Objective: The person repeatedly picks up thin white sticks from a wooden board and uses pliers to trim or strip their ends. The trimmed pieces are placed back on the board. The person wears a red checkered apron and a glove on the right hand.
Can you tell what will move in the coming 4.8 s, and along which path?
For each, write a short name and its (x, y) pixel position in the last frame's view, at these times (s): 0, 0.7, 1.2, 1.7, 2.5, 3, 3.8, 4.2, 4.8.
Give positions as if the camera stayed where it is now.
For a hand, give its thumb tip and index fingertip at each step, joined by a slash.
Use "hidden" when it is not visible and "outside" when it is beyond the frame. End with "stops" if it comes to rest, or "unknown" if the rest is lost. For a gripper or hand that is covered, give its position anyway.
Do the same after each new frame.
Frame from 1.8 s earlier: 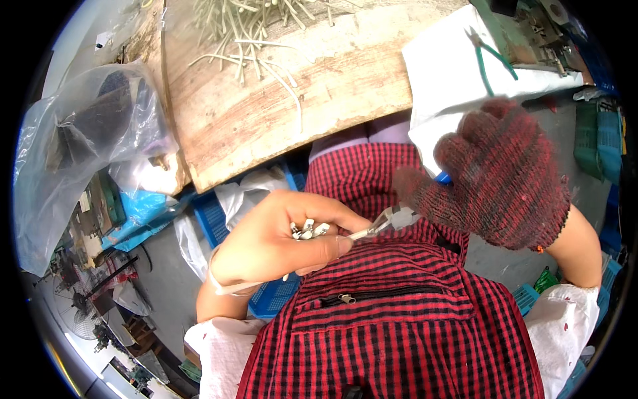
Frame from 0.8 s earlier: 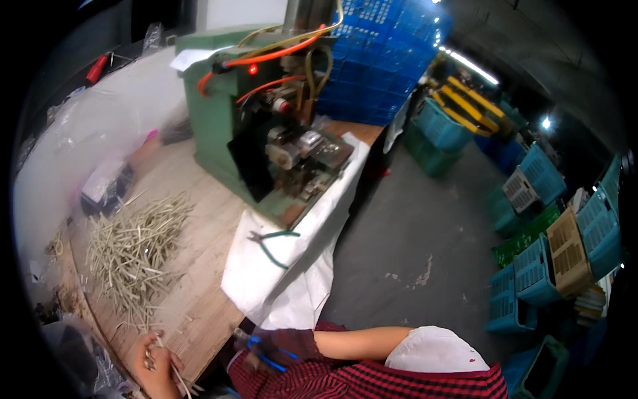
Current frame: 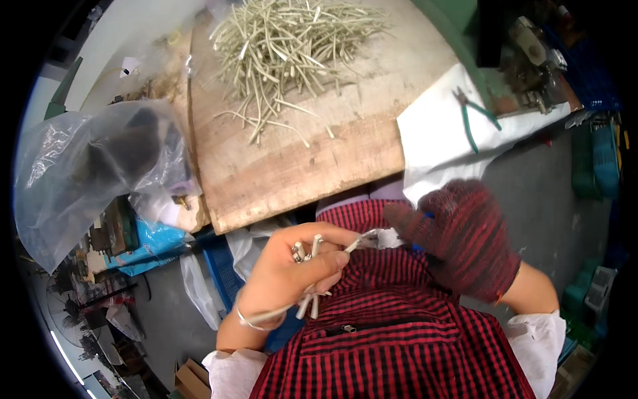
blue-handled pliers: (391, 238) (400, 252) (409, 235) (408, 222) (381, 231) (374, 238) (394, 263) (416, 228) (370, 232)
bunch of white sticks: (309, 267) (313, 273) (202, 163) (223, 161) (325, 272) (306, 267) (316, 276) (247, 180) (307, 271)
thin white stick: hidden hidden hidden hidden (326, 274) (299, 292) (281, 306) hidden hidden
thin white stick: hidden hidden hidden hidden (270, 168) (270, 168) (270, 168) (283, 163) (305, 297)
left hand: (346, 258)/(359, 242) (352, 274)/(365, 263) (255, 131)/(251, 128) (275, 165)/(295, 152) (337, 240)/(340, 222) (340, 253)/(346, 231) (355, 285)/(364, 266) (268, 173)/(277, 155) (331, 251)/(338, 223)
right hand: (417, 240)/(396, 211) (417, 249)/(401, 231) (408, 249)/(403, 221) (399, 244)/(403, 213) (395, 256)/(379, 208) (401, 250)/(372, 217) (411, 256)/(390, 242) (409, 248)/(404, 212) (390, 250)/(368, 210)

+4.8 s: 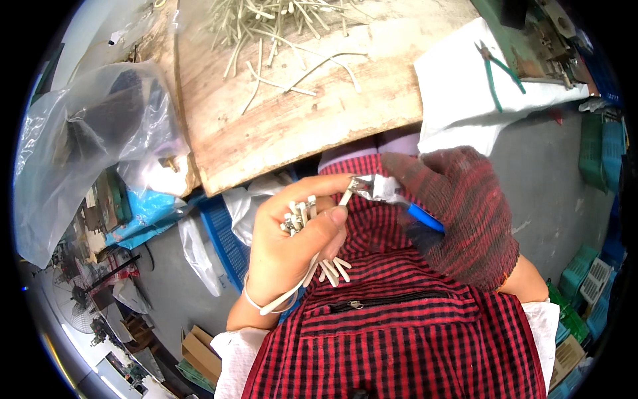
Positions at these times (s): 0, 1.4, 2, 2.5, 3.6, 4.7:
blue-handled pliers: (389, 191) (422, 196) (392, 187) (393, 202) (408, 228) (457, 164)
bunch of white sticks: (311, 237) (211, 133) (310, 233) (310, 232) (327, 241) (263, 154)
thin white stick: (321, 63) (321, 63) (311, 268) (303, 271) (276, 293) hidden
left hand: (341, 212)/(349, 178) (270, 83)/(270, 71) (348, 209)/(351, 183) (343, 213)/(357, 194) (368, 259)/(375, 237) (289, 132)/(297, 115)
right hand: (410, 213)/(388, 163) (425, 214)/(415, 173) (406, 208)/(388, 152) (418, 225)/(393, 189) (440, 205)/(415, 194) (439, 197)/(433, 156)

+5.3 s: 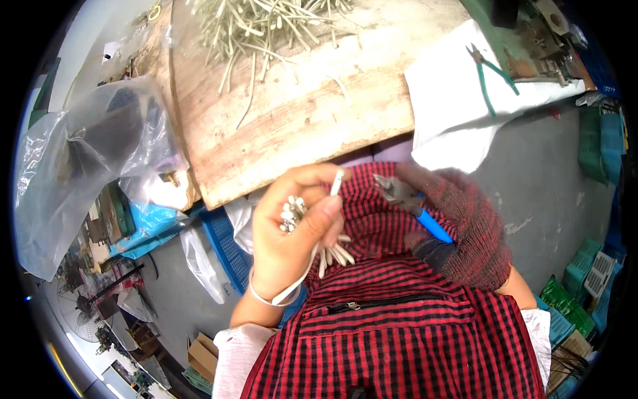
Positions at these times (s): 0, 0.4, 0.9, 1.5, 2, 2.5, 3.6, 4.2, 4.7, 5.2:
blue-handled pliers: (407, 199) (388, 207) (408, 244) (422, 190) (410, 197) (385, 206) (456, 185) (400, 185) (392, 199) (380, 206)
bunch of white sticks: (307, 227) (305, 242) (325, 256) (194, 127) (282, 221) (300, 246) (269, 90) (203, 102) (320, 242) (298, 238)
thin white stick: (313, 254) (295, 280) (267, 302) hidden hidden hidden hidden hidden hidden hidden
thin white stick: (251, 92) (251, 92) (251, 92) (275, 155) (307, 234) (301, 280) hidden hidden hidden hidden
thin white stick: hidden hidden hidden hidden hidden hidden hidden hidden (317, 244) (291, 278)
left hand: (337, 202)/(335, 168) (343, 224)/(350, 196) (363, 276)/(372, 251) (253, 67)/(236, 66) (321, 193)/(310, 170) (342, 229)/(345, 194) (282, 80)/(271, 78) (216, 86)/(208, 90) (332, 208)/(340, 182) (335, 218)/(342, 193)
right hand: (416, 234)/(408, 167) (426, 222)/(397, 188) (445, 206)/(422, 200) (432, 209)/(419, 171) (416, 223)/(406, 176) (423, 218)/(394, 181) (455, 201)/(449, 157) (399, 217)/(387, 181) (400, 228)/(387, 175) (407, 232)/(376, 185)

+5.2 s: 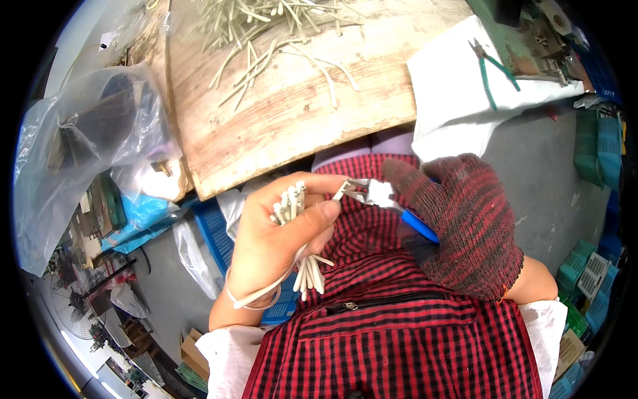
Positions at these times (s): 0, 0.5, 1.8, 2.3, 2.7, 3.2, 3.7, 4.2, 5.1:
blue-handled pliers: (384, 196) (400, 226) (411, 191) (404, 186) (390, 193) (403, 229) (410, 233) (414, 190) (384, 182)
bunch of white sticks: (297, 229) (309, 235) (186, 155) (300, 223) (300, 225) (312, 241) (312, 242) (231, 63) (299, 231)
thin white stick: (289, 271) (263, 279) hidden hidden hidden hidden hidden hidden hidden
thin white stick: (245, 82) (245, 82) (231, 89) (316, 236) (294, 265) (256, 287) (259, 290) hidden hidden
thin white stick: hidden hidden (260, 56) (260, 56) (260, 56) (260, 56) (260, 56) (263, 55) (301, 261)
left hand: (336, 207)/(343, 182) (346, 260)/(358, 234) (227, 103)/(218, 92) (337, 199)/(330, 157) (342, 217)/(350, 180) (349, 272)/(365, 239) (353, 269)/(367, 238) (237, 67)/(232, 58) (338, 214)/(339, 171)
right hand: (412, 223)/(381, 172) (438, 192)/(414, 179) (429, 207)/(417, 171) (416, 213)/(396, 153) (426, 203)/(396, 163) (429, 198)/(418, 191) (440, 217)/(418, 199) (431, 201)/(415, 163) (413, 206)/(388, 155)

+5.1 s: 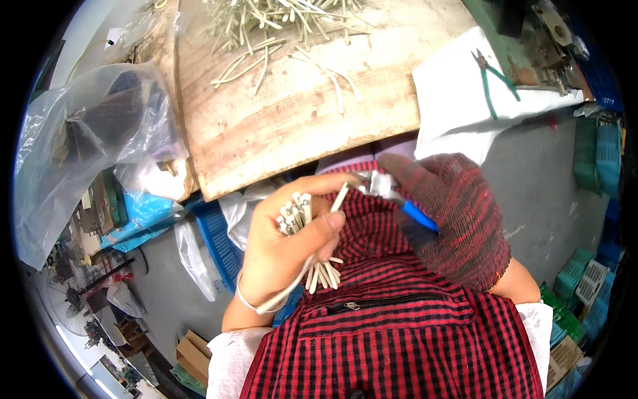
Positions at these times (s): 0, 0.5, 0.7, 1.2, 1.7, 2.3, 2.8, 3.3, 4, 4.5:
blue-handled pliers: (387, 189) (404, 227) (407, 231) (416, 237) (417, 221) (361, 218) (418, 187) (393, 214) (422, 160) (402, 213)
bunch of white sticks: (306, 234) (319, 242) (327, 243) (324, 248) (326, 239) (352, 247) (364, 241) (372, 247) (376, 246) (368, 238)
thin white stick: (308, 263) (360, 246) (367, 248) (374, 255) (373, 236) (324, 310) hidden hidden hidden hidden
left hand: (343, 218)/(345, 178) (358, 262)/(367, 236) (360, 267)/(372, 238) (367, 261)/(377, 235) (372, 247)/(380, 221) (363, 248)/(380, 222) (397, 255)/(397, 234) (393, 266)/(398, 227) (399, 258)/(393, 232) (380, 238)/(377, 214)
right hand: (414, 212)/(391, 163) (430, 203)/(411, 193) (431, 200)/(422, 191) (433, 221)/(411, 206) (432, 214)/(419, 185) (377, 234)/(366, 189) (399, 211)/(398, 170) (392, 235)/(390, 202) (399, 188)/(394, 168) (399, 212)/(398, 192)

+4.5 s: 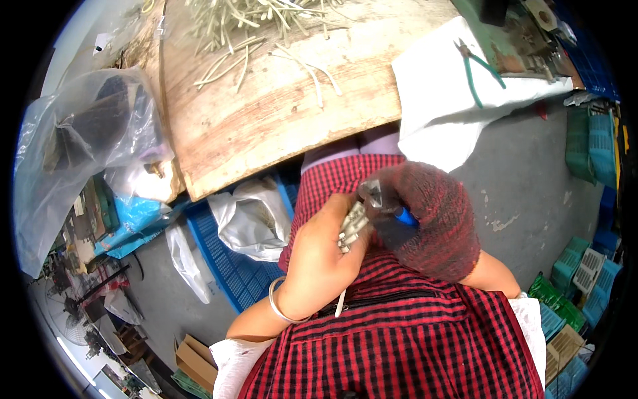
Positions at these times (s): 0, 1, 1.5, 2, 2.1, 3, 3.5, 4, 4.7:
blue-handled pliers: (384, 202) (436, 144) (415, 192) (408, 194) (402, 188) (375, 190) (397, 222) (405, 238) (428, 174)
bunch of white sticks: (351, 229) (245, 238) hidden hidden hidden hidden hidden hidden hidden
thin white stick: (310, 70) (310, 70) (310, 70) (264, 62) (256, 62) (293, 258) (263, 280) (270, 289) (283, 262)
left hand: (364, 230)/(360, 205) (255, 219)/(253, 213) (260, 224)/(257, 220) (276, 64)/(265, 70) (260, 68)/(251, 70) (326, 206)/(336, 179) (342, 256)/(358, 234) (347, 267)/(364, 243) (267, 108)/(263, 105)
right hand: (382, 202)/(379, 181) (410, 142)/(400, 143) (414, 192)/(388, 192) (402, 232)/(384, 202) (400, 218)/(382, 195) (400, 215)/(375, 164) (426, 192)/(405, 179) (427, 212)/(409, 198) (435, 182)/(424, 145)

